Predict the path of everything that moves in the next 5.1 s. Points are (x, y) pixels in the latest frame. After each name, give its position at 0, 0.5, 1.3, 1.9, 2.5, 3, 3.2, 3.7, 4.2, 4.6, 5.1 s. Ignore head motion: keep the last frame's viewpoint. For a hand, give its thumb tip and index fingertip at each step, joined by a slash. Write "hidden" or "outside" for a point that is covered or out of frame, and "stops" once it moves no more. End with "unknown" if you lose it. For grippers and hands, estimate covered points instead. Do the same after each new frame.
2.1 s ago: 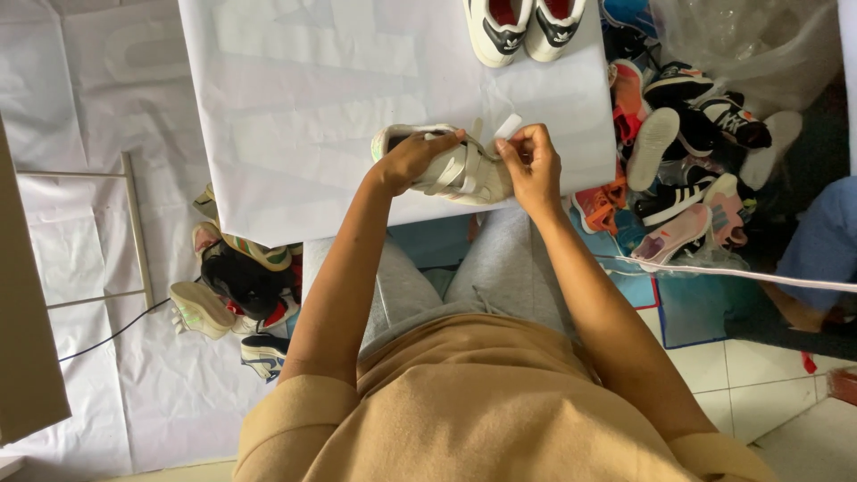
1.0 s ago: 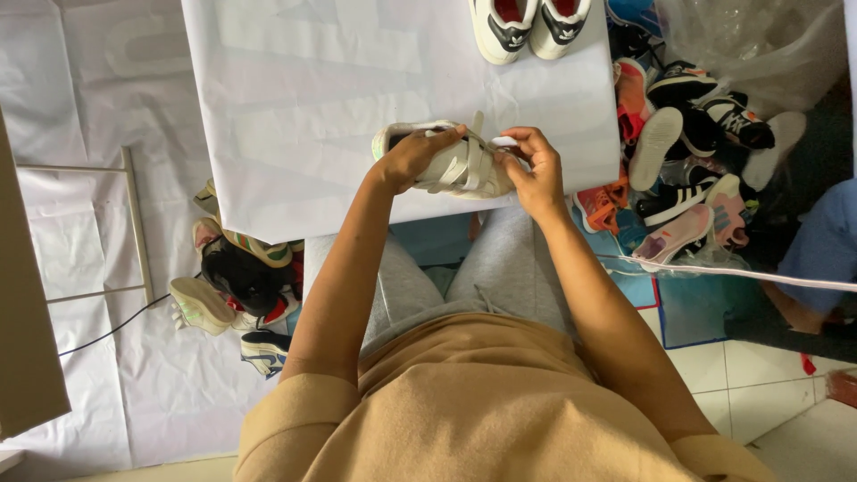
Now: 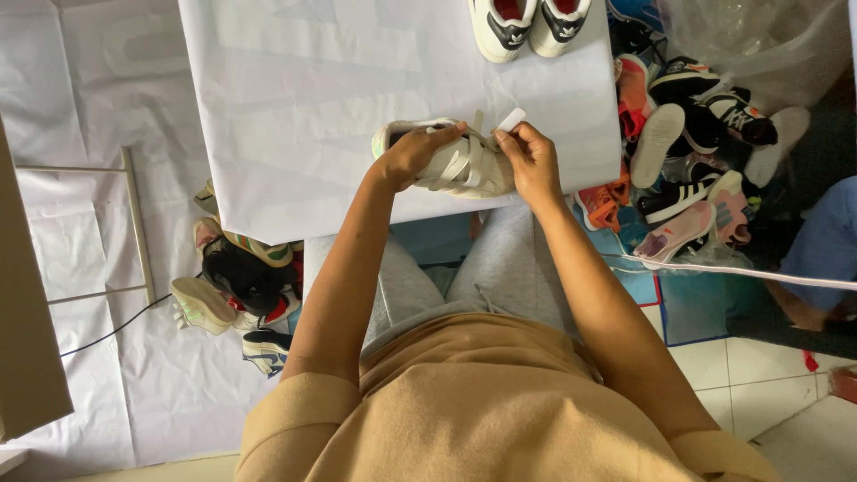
left hand: (467, 128)/(461, 142) (459, 109)/(459, 130) (455, 99)/(456, 125) (452, 98)/(456, 127) (453, 101)/(458, 127) (450, 100)/(460, 124) (451, 101)/(463, 126) (447, 101)/(465, 122) stops
right hand: (498, 135)/(494, 138) (486, 144)/(499, 140) (484, 159)/(490, 160) (488, 142)/(491, 154) (493, 138)/(492, 158) (489, 145)/(491, 156) (490, 150)/(494, 162) (490, 162)/(495, 172) (497, 144)/(493, 152) (475, 145)/(487, 128) (461, 142)/(469, 143)

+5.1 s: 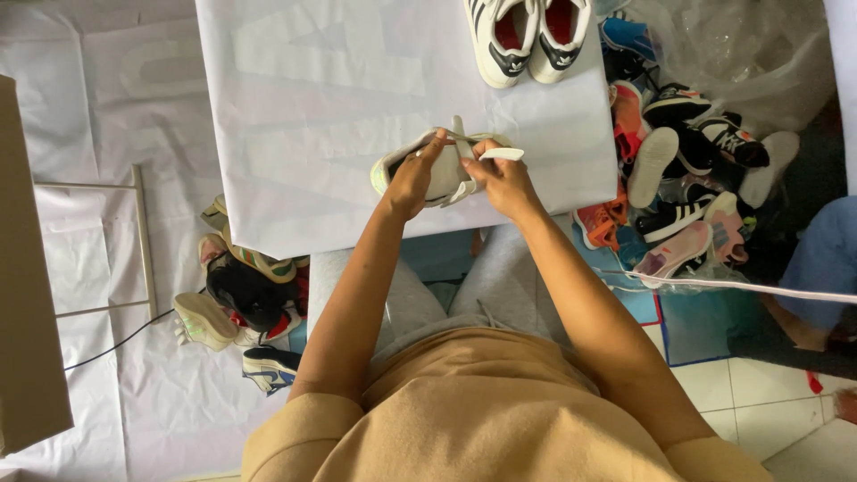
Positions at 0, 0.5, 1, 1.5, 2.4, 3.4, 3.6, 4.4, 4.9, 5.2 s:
left hand: (448, 129)/(462, 144) (445, 132)/(453, 148) (461, 130)/(464, 147) (452, 120)/(456, 149) (458, 127)/(460, 157) (452, 168)/(448, 169) (452, 167)/(449, 169) (451, 156)/(444, 157) (448, 145)/(443, 149) (443, 145)/(440, 149)
right hand: (464, 162)/(471, 164) (470, 179)/(479, 178) (457, 149)/(465, 166) (472, 162)/(485, 181) (463, 184)/(474, 187) (518, 153)/(511, 148) (495, 166)/(497, 154) (499, 164)/(507, 169) (450, 193)/(446, 200) (460, 187)/(461, 201)

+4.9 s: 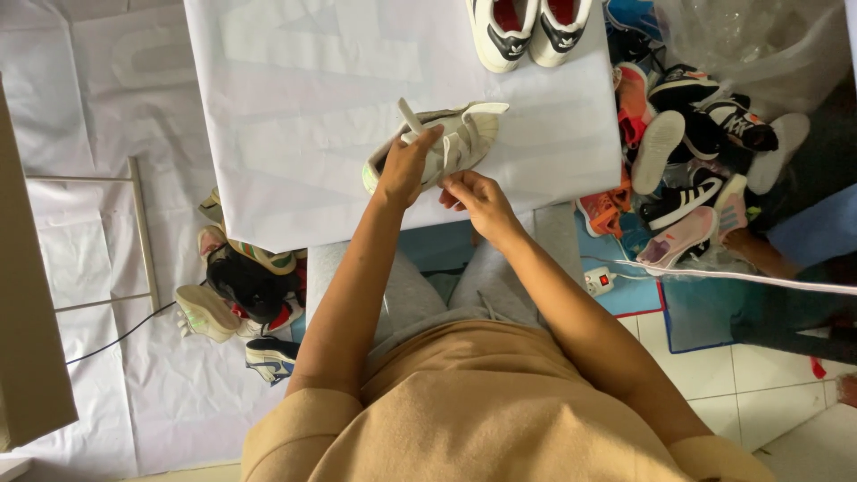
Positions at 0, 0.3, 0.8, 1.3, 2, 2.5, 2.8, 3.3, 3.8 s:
left hand: (443, 134)/(438, 137) (439, 133)/(436, 138) (437, 132)/(431, 139) (441, 139)/(440, 144) (456, 136)/(451, 146) (451, 124)/(446, 143) (445, 96)/(429, 133) (427, 101)/(429, 120) (429, 106)/(439, 136)
right hand: (446, 183)/(441, 190) (456, 177)/(458, 191) (509, 137)/(503, 149) (461, 160)/(467, 129) (469, 154)/(479, 169) (466, 160)/(469, 184) (479, 148)/(479, 166) (446, 161)/(454, 170) (444, 166)/(451, 176)

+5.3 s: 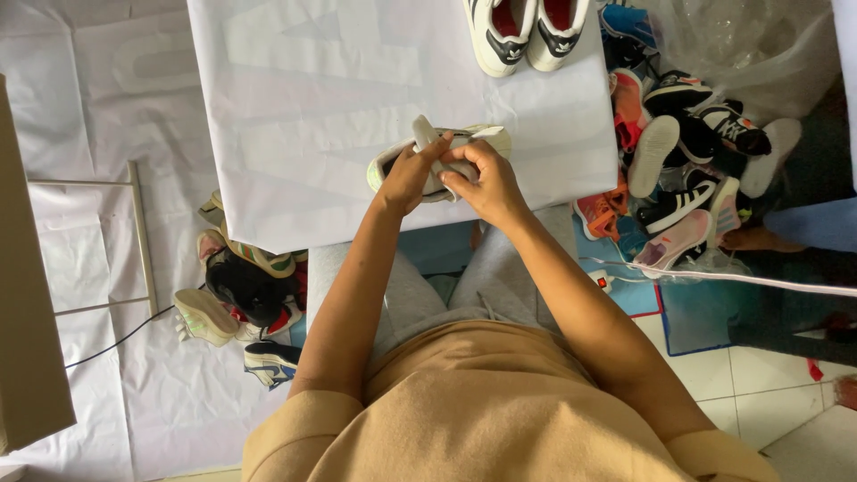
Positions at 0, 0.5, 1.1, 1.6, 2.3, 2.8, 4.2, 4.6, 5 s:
small cream sneaker with velcro straps: (438, 163) (436, 163) (436, 159) (440, 163) (436, 165) (438, 164) (429, 180) stops
left hand: (456, 134)/(454, 157) (453, 135)/(453, 155) (450, 128)/(452, 148) (455, 136)/(455, 152) (452, 138)/(451, 154) (453, 137)/(451, 156) (430, 152)/(435, 166) (429, 158)/(435, 171) (437, 158)/(443, 174)
right hand: (441, 175)/(444, 158) (443, 170)/(454, 151) (463, 176)/(471, 156) (484, 155)/(491, 129) (491, 156)/(497, 164) (489, 156)/(497, 167) (476, 174)/(483, 183) (475, 172)/(481, 181) (481, 171)/(486, 169)

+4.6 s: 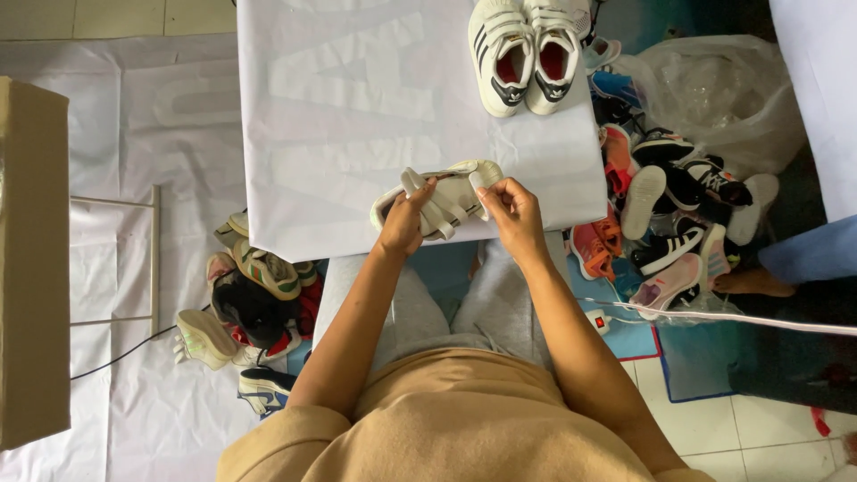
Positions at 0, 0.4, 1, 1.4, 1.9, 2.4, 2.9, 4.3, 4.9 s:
left hand: (439, 178)/(443, 192) (446, 179)/(450, 195) (446, 172)/(451, 193) (449, 170)/(452, 193) (445, 165)/(449, 189) (448, 185)/(427, 187) (412, 212)/(408, 205) (427, 197)/(417, 179) (449, 187)/(426, 134)
right hand: (479, 191)/(484, 200) (484, 191)/(488, 190) (483, 193)/(487, 187) (480, 189)/(479, 189) (481, 181)/(479, 178) (474, 169)/(476, 176) (477, 161)/(476, 166) (468, 197)/(459, 171) (469, 197)/(457, 175)

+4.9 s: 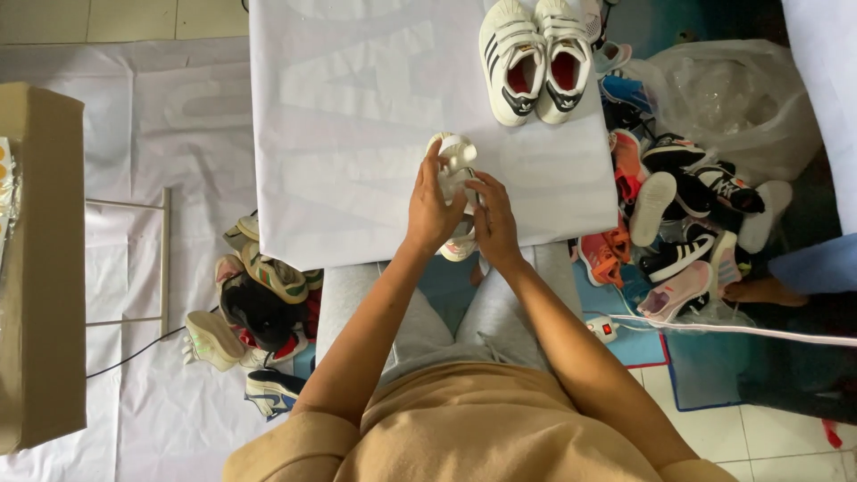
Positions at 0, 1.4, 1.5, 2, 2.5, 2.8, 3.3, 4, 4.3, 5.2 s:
left hand: (459, 194)/(437, 141) (482, 203)/(453, 173) (484, 202)/(452, 171) (443, 192)/(432, 183) (432, 184)/(433, 178) (446, 187)/(448, 179) (460, 187)/(456, 172) (445, 194)/(449, 133) (439, 195)/(452, 181) (456, 190)/(456, 184)
right hand: (479, 204)/(467, 182) (481, 201)/(470, 180) (481, 200)/(469, 179) (480, 202)/(470, 182) (463, 205)/(478, 173) (467, 188)/(478, 154) (472, 176)/(473, 149) (455, 184)/(464, 177) (472, 181)/(474, 178) (488, 188)/(496, 155)

